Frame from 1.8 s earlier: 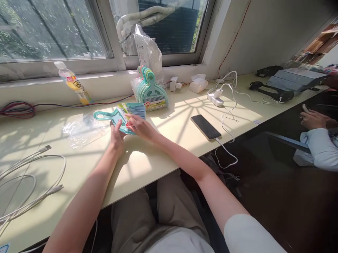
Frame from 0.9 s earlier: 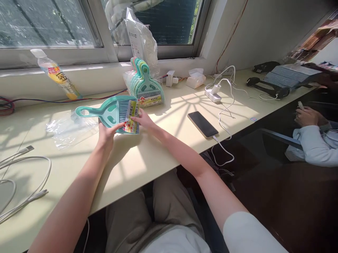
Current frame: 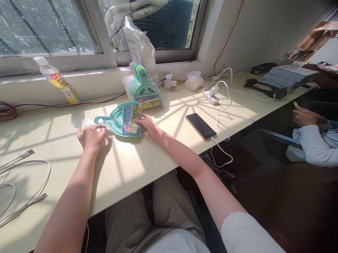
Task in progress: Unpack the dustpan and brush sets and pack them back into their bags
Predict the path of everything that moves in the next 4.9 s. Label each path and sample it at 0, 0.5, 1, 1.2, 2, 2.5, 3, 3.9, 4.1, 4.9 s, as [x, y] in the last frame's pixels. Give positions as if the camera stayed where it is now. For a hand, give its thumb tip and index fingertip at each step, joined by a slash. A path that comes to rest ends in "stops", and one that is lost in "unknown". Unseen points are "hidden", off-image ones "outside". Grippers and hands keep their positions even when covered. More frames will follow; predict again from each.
teal dustpan and brush set: [123, 119] [122, 119] [128, 120] [127, 124] [123, 113] [119, 119] [122, 114] [121, 113] [121, 113] [122, 109]
clear plastic bag: [92, 128] [89, 125] [85, 124] [81, 122] [86, 116] [89, 113] [100, 110] [102, 109] [101, 109] [106, 104]
left hand: [104, 129]/[106, 129] [97, 127]/[97, 129] [95, 132]/[99, 131] [90, 128]/[94, 125] unknown
right hand: [130, 120]/[134, 116] [132, 120]/[134, 116] [137, 120]/[138, 116] [135, 124]/[136, 119] [130, 117]/[136, 114] [128, 121]/[133, 117] [128, 118]/[134, 117] [127, 117]/[135, 112] [128, 115]/[135, 111] [128, 114]/[135, 111]

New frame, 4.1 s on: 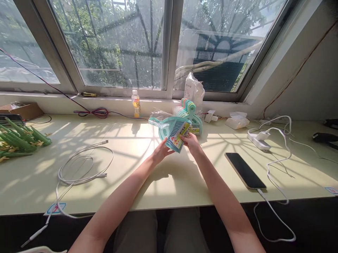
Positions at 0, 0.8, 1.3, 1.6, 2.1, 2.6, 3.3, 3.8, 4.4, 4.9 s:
teal dustpan and brush set: [171, 131] [173, 129] [174, 128] [174, 128] [177, 126] [175, 129] [177, 129] [177, 130] [174, 132] [179, 128]
clear plastic bag: [164, 126] [167, 123] [169, 124] [169, 123] [171, 123] [171, 125] [175, 126] [175, 126] [173, 128] [176, 125]
left hand: [170, 137]/[177, 138] [170, 136]/[173, 135] [163, 133]/[172, 133] [162, 132]/[166, 130] [174, 136]/[175, 135] [164, 140]/[165, 139] [168, 140]/[169, 141] [172, 141]/[170, 143] [171, 143]/[176, 144] [169, 133]/[165, 128]

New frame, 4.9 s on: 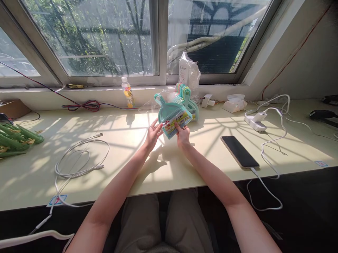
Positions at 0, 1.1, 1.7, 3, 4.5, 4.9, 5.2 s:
teal dustpan and brush set: [173, 115] [182, 113] [171, 116] [170, 117] [168, 117] [160, 122] [156, 125]
colorful paper label: [176, 123] [183, 120] [174, 124] [172, 124] [170, 122] [161, 126] [156, 128]
clear plastic bag: [169, 112] [176, 115] [170, 115] [170, 118] [169, 119] [160, 124] [155, 126]
left hand: [162, 121]/[159, 116] [177, 133]/[177, 138] [163, 122]/[162, 118] unknown
right hand: [175, 122]/[180, 123] [182, 120]/[185, 121] [173, 123]/[177, 122] [171, 124]/[176, 125] [169, 124]/[173, 121] [172, 123]/[172, 118] [172, 126]/[170, 126]

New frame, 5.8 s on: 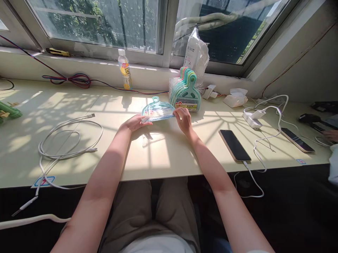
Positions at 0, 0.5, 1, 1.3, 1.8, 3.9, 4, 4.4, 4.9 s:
teal dustpan and brush set: [158, 111] [160, 109] [160, 111] [167, 107] [160, 109] hidden [145, 105] [160, 111] [161, 113]
colorful paper label: [158, 115] [160, 113] [159, 115] [167, 111] [160, 114] hidden [147, 110] [152, 113] [160, 117]
clear plastic bag: [157, 112] [159, 111] [159, 113] [167, 109] [160, 110] hidden [144, 106] [159, 112] [160, 114]
teal dustpan: [189, 96] [189, 96] [189, 96] [189, 96] [189, 96] [189, 104] [194, 112] [203, 122] [203, 122]
small teal hand brush: [189, 93] [189, 93] [189, 93] [189, 93] [189, 93] [189, 102] [193, 110] [201, 119] [201, 119]
colorful paper label: [189, 106] [189, 106] [189, 106] [189, 106] [189, 106] [189, 114] [195, 119] [207, 127] [207, 127]
clear plastic bag: [189, 98] [189, 98] [189, 98] [189, 98] [189, 98] [189, 107] [194, 114] [204, 123] [204, 123]
left hand: [149, 117]/[151, 113] [152, 118]/[151, 115] [153, 120]/[153, 115] [162, 120]/[158, 103] [151, 116]/[146, 108] unknown
right hand: [175, 111]/[173, 115] [177, 109]/[173, 113] [172, 113]/[174, 107] [177, 110]/[176, 109] [172, 111]/[173, 109] [203, 109]/[201, 111] [211, 113]/[208, 115] [165, 121]/[163, 112] [165, 121]/[164, 122]

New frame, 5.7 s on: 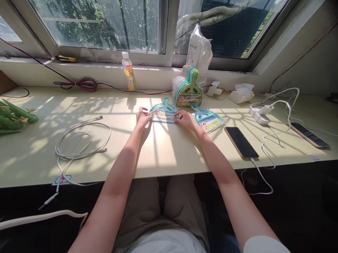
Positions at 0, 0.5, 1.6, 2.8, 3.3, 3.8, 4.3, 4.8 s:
teal dustpan and brush set: [164, 112] [163, 111] [150, 102] [142, 100] stops
colorful paper label: [164, 116] [166, 115] [151, 106] [141, 103] [141, 103] [141, 103] hidden hidden
clear plastic bag: [164, 114] [163, 113] [149, 103] [141, 101] stops
teal dustpan: [208, 120] [208, 120] [208, 120] [204, 119] [189, 121] [167, 107] [163, 103] [147, 96]
small teal hand brush: [206, 118] [206, 118] [206, 118] [202, 117] [186, 119] [167, 106] [161, 101] [147, 98]
colorful paper label: [212, 126] [212, 126] [212, 126] [209, 124] [191, 130] [167, 121] [170, 117] [168, 119]
clear plastic bag: [209, 122] [209, 122] [209, 122] [205, 120] [188, 124] [166, 111] [163, 104] [148, 96]
left hand: [152, 118]/[149, 112] [160, 123]/[165, 122] [144, 113]/[145, 110] [143, 111]/[146, 106] [144, 103]/[147, 104] [157, 109]/[156, 109] [152, 106]/[153, 104] [140, 103]/[142, 101]
right hand: [175, 121]/[174, 119] [176, 118]/[173, 115] [154, 115]/[154, 117] [211, 109]/[216, 106] [191, 109]/[196, 111] [174, 115]/[177, 108] [172, 113]/[174, 116] [176, 122]/[177, 120]

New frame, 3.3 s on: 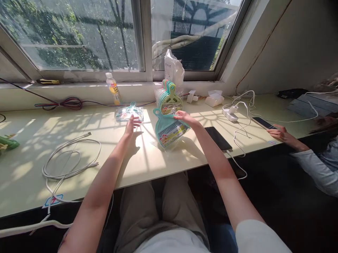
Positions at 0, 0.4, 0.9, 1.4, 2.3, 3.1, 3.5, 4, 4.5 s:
teal dustpan: [170, 128] [150, 119] [146, 115] [131, 111] [152, 121] [155, 119] [151, 121] [157, 127] [159, 131]
small teal hand brush: [168, 126] [150, 117] [145, 114] [131, 112] [151, 121] [154, 118] [150, 121] [156, 124] [178, 131]
colorful paper label: [173, 136] [151, 130] [153, 126] [153, 128] [182, 121] stops
clear plastic bag: [171, 131] [150, 122] [146, 116] [132, 110] [149, 121] [118, 116] stops
left hand: [129, 117]/[132, 118] [142, 121]/[141, 120] [136, 118]/[137, 116] [126, 117]/[128, 115] [142, 121]/[142, 128] [108, 115]/[126, 127] [141, 119]/[147, 120] [154, 127]/[152, 122] unknown
right hand: [172, 118]/[176, 118] [158, 124]/[160, 118] [156, 122]/[158, 125] [161, 130]/[162, 128] [158, 123]/[160, 122] [161, 121]/[163, 119] [159, 122]/[160, 120] [154, 125]/[155, 125] [175, 125]/[176, 125]

